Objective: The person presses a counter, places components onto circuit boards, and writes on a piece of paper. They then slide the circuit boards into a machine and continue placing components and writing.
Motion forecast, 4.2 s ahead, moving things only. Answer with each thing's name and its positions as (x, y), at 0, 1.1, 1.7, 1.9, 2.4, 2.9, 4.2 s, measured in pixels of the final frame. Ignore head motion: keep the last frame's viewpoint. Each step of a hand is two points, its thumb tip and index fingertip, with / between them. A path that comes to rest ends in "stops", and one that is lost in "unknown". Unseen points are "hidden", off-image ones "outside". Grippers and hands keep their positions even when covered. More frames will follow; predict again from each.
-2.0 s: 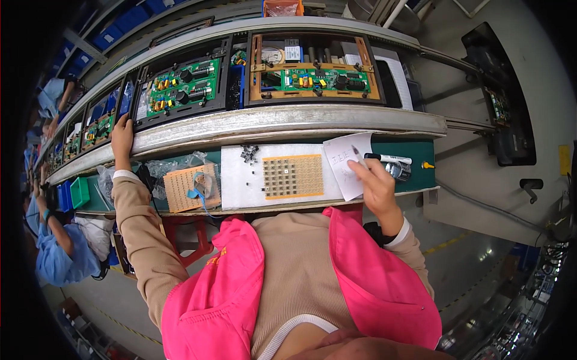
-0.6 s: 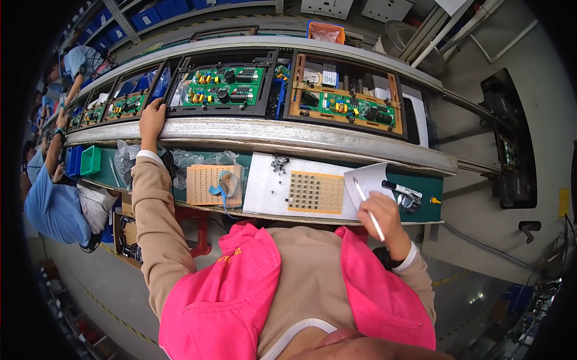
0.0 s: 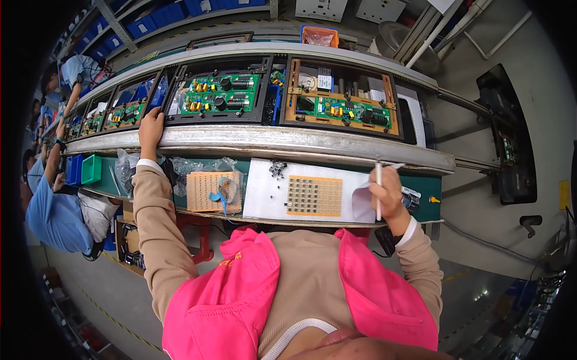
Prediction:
white paper with handwriting: (364, 200) (355, 200) (356, 197) (353, 196) (361, 196) stops
white pen: (379, 191) (380, 188) (388, 180) (368, 204) (336, 188) stops
right hand: (369, 186)/(367, 183) (350, 173)/(353, 178) (360, 170)/(363, 176) (357, 193)/(355, 186) (367, 182)/(362, 173) (398, 160)/(395, 142) (305, 135)/(304, 123)

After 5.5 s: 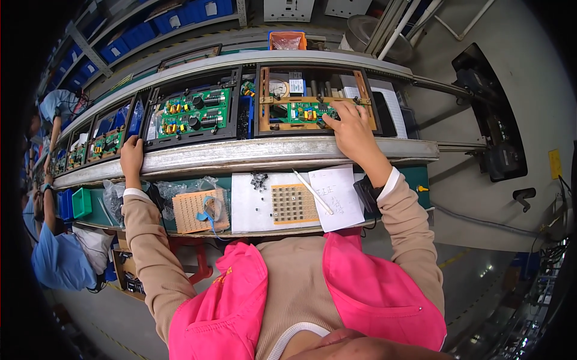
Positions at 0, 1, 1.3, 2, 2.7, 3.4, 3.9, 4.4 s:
right hand: (339, 126)/(327, 117) (337, 121)/(327, 115) (336, 123)/(327, 117) (335, 119)/(326, 113) (326, 119)/(317, 113) (324, 117)/(316, 113) (266, 151)/(263, 144) (258, 142)/(258, 140)

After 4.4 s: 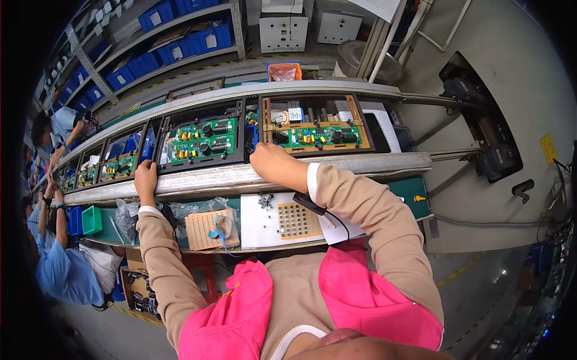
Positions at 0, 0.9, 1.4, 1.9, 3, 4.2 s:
brown carrier with one circuit board: (315, 124) (359, 124) (373, 126) (369, 126) (372, 124) (394, 123)
black carrier with two circuit boards: (200, 139) (200, 139) (200, 139) (204, 139) (259, 132) (256, 131)
right hand: (264, 165)/(264, 164) (312, 155)/(313, 154) (337, 153)/(337, 153) (396, 195)/(398, 194) (325, 127)/(332, 118) (363, 127)/(367, 119)

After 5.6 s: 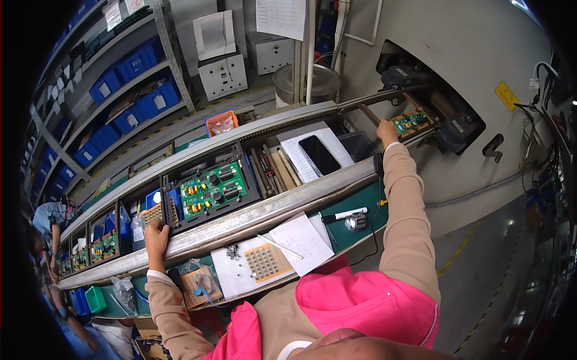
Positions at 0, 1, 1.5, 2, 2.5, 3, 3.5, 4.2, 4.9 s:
brown carrier with one circuit board: (402, 116) (381, 131) stops
black carrier with two circuit boards: (210, 189) (254, 170) (260, 167) stops
brown carrier with one circuit board: (104, 238) (104, 238) (104, 238) (106, 234) (146, 216) (152, 213) stops
left hand: (165, 225)/(163, 228) (211, 210)/(207, 209) (132, 236)/(127, 231) (124, 249)/(122, 247) (176, 226)/(174, 218) (210, 216)/(211, 208) stops
right hand: (382, 125)/(382, 123) (300, 236)/(295, 230) (313, 229)/(308, 224) (307, 234)/(303, 229) (298, 230)/(292, 225) (253, 175)/(242, 177) (249, 176)/(242, 177) (252, 168)/(242, 168) (249, 163)/(238, 162)

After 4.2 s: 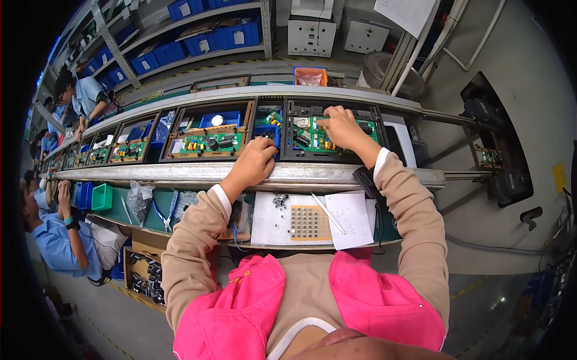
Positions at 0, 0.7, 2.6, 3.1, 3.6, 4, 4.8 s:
right hand: (328, 130)/(318, 126) (326, 124)/(315, 119) (353, 145)/(343, 141) (350, 136)/(341, 128) (341, 128)/(330, 120) (338, 130)/(327, 124) (334, 131)/(327, 128)

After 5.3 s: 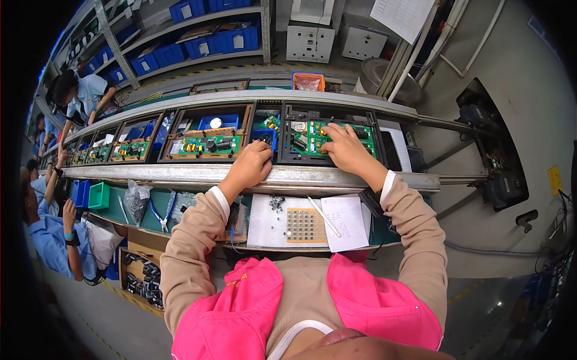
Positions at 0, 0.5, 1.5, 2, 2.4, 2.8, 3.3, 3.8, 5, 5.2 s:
black carrier with two circuit boards: (330, 137) (330, 137) (330, 137) (330, 137) (330, 137) (332, 138) (333, 138) (351, 139) (394, 145) (399, 145)
right hand: (329, 150)/(324, 149) (337, 152)/(330, 148) (334, 146)/(324, 139) (383, 150)/(374, 147) (382, 151)/(373, 148) (375, 136)/(367, 132) (377, 136)/(375, 128) (397, 149)/(397, 146) (354, 141)/(357, 137) (360, 143)/(361, 135)

